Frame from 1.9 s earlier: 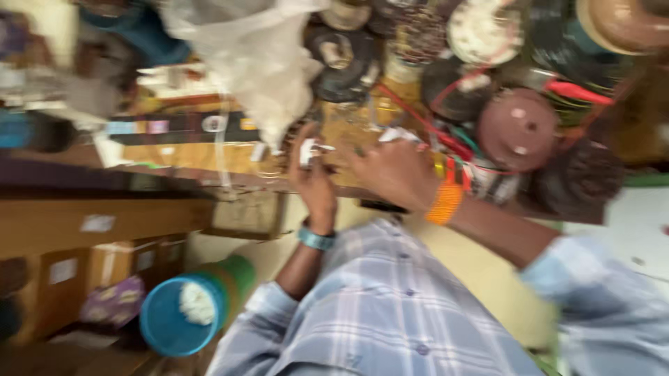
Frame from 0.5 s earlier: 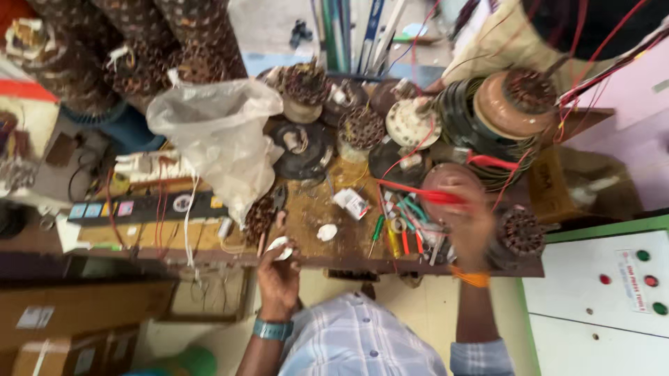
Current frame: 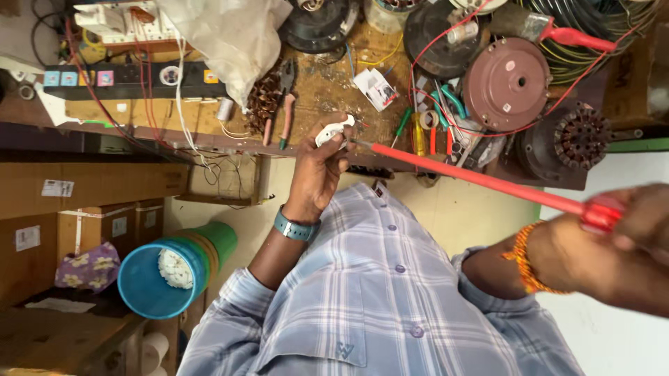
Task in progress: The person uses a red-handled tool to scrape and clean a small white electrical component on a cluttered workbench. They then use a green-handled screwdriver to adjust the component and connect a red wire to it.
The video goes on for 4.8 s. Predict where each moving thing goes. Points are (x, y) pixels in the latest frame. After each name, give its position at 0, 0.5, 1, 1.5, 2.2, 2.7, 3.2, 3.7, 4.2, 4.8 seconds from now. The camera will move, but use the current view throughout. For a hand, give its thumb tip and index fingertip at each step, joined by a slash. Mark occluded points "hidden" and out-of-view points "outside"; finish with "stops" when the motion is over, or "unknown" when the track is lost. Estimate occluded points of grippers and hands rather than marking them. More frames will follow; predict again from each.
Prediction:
small white electrical component: (333, 132) (332, 132) (333, 130) (321, 133) (330, 149) (310, 131) (318, 141) (333, 157) (346, 152) (336, 153)
long red screwdriver: (523, 192) (519, 176) (519, 173) (522, 208) (487, 197) (522, 120) (530, 164) (511, 196) (551, 155) (471, 195)
left hand: (340, 135)/(344, 115) (340, 134)/(343, 112) (339, 131)/(343, 108) (332, 134)/(336, 109) (310, 131)/(339, 137) (282, 124)/(292, 98) (291, 128)/(316, 113) (308, 139)/(340, 147) (322, 131)/(358, 144) (309, 127)/(347, 140)
right hand: outside outside/(662, 225) outside/(658, 229) outside outside/(662, 263) outside outside outside outside outside

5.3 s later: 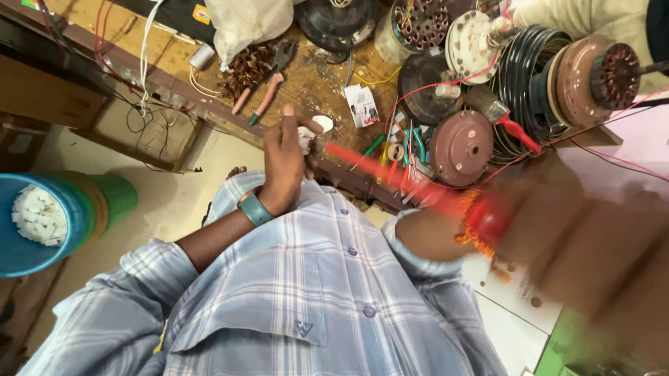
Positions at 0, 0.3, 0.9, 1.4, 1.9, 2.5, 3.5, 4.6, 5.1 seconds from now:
small white electrical component: (305, 138) (295, 124) (290, 122) (284, 118) (281, 117) (276, 112) (270, 105) (287, 144) (300, 129)
long red screwdriver: (439, 196) (493, 167) (489, 152) (481, 100) (451, 94) (452, 94) (446, 117) (429, 175) (452, 189)
left hand: (285, 104)/(319, 129) (275, 95)/(313, 116) (266, 94)/(301, 100) (262, 92)/(289, 87) (256, 92)/(285, 83) (248, 86)/(284, 93) (260, 82)/(276, 84) (278, 127)/(293, 129) (289, 112)/(312, 116)
right hand: outside/(643, 221) outside/(659, 199) (656, 204)/(627, 167) (631, 132)/(599, 101) (608, 111)/(576, 80) (587, 72)/(556, 43) (547, 131)/(536, 113) (549, 195)/(584, 153) (629, 256)/(647, 209)

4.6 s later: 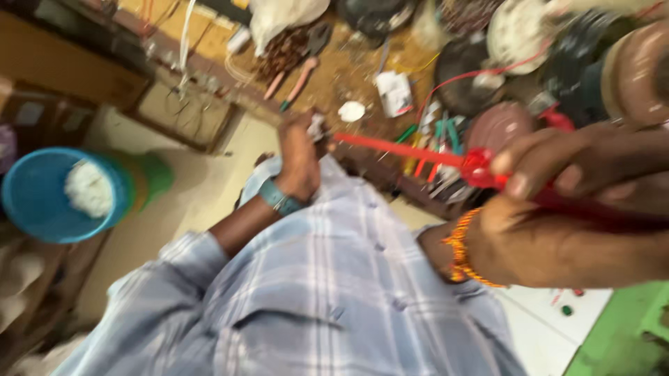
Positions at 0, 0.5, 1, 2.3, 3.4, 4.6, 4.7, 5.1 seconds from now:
small white electrical component: (317, 127) (331, 113) (351, 114) (337, 115) (324, 110) (317, 99) stops
long red screwdriver: (470, 164) (496, 180) hidden (520, 134) (501, 142) (525, 142) (517, 141) (487, 135)
left hand: (308, 110)/(323, 113) (320, 95)/(343, 99) (339, 98)/(359, 104) (327, 94)/(348, 97) (313, 87)/(329, 89) (307, 80)/(312, 61) (306, 81)/(312, 61) (299, 79)/(311, 62)
right hand: (610, 191)/(656, 145) outside unknown

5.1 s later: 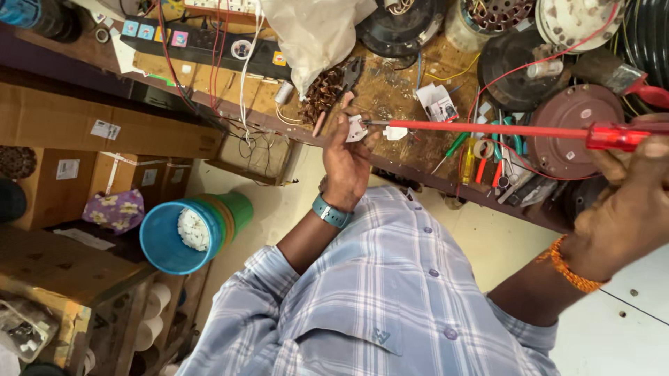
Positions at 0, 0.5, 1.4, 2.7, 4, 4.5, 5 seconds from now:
small white electrical component: (355, 128) (349, 122) (359, 130) (366, 139) (371, 121) (364, 126) (365, 128)
long red screwdriver: (544, 132) (536, 154) (554, 176) (554, 198) (472, 127) stops
left hand: (340, 115)/(349, 97) (337, 113)/(349, 107) (347, 118)/(361, 113) (357, 126)/(366, 120) (359, 109)/(373, 93) (352, 116)/(364, 99) (352, 117)/(365, 101)
right hand: (647, 148)/(638, 146) (645, 165)/(647, 170) outside outside (432, 121)/(430, 121) (374, 121)/(382, 114) (375, 121)/(378, 115)

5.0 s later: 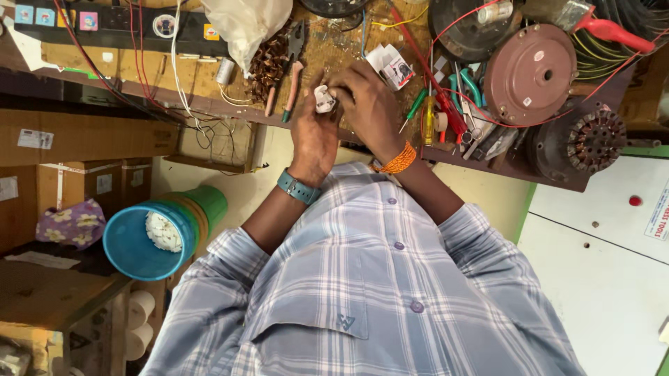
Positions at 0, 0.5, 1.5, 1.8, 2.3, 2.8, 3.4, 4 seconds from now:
small white electrical component: (324, 99) (323, 96) (308, 94) (295, 99) (299, 104) (293, 112) (320, 96) (315, 86)
left hand: (308, 89)/(321, 70) (305, 89)/(316, 68) (300, 95)/(297, 69) (285, 94)/(283, 72) (285, 92)/(295, 81) (300, 106)/(290, 94) (326, 95)/(325, 72) (363, 104)/(364, 98)
right hand: (333, 90)/(335, 82) (329, 88)/(332, 80) (324, 86)/(323, 77) (312, 95)/(314, 88) (308, 108)/(311, 100) (322, 99)/(324, 96) (422, 144)/(426, 153) outside/(656, 97)

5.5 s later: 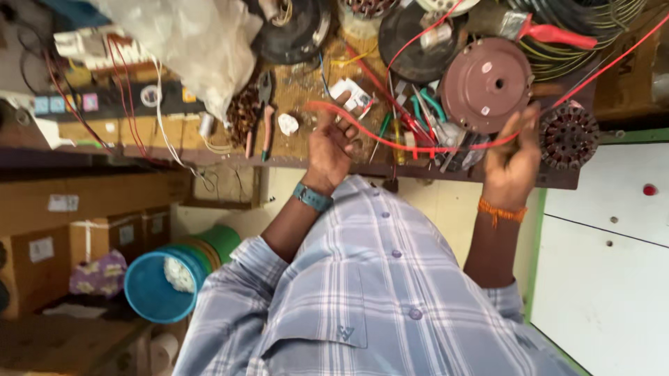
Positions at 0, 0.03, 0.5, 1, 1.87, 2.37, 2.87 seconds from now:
long red wire: (502, 141) (501, 137) (463, 131) (472, 50) outside outside outside
left hand: (325, 108)/(349, 91) (314, 108)/(346, 95) (293, 96)/(302, 78) (338, 129)/(344, 129) (193, 32)/(205, 13) unknown
right hand: (532, 124)/(534, 110) (533, 119)/(534, 104) (498, 106)/(494, 92) (391, 125)/(383, 104) outside/(649, 26) outside outside

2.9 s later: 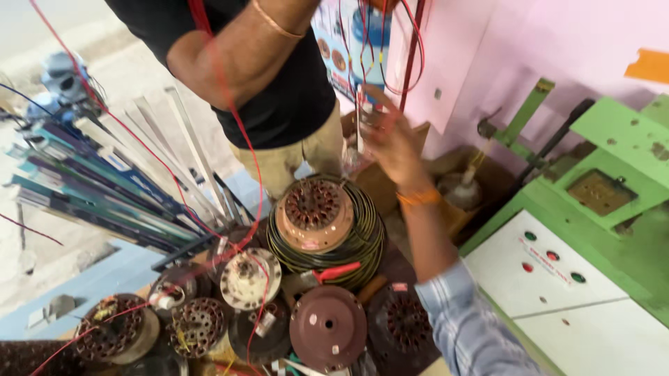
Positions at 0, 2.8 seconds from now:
long red wire: (254, 167) outside
left hand: (79, 355)/(94, 332) outside
right hand: (397, 111)/(376, 94) (546, 309)/(507, 297)

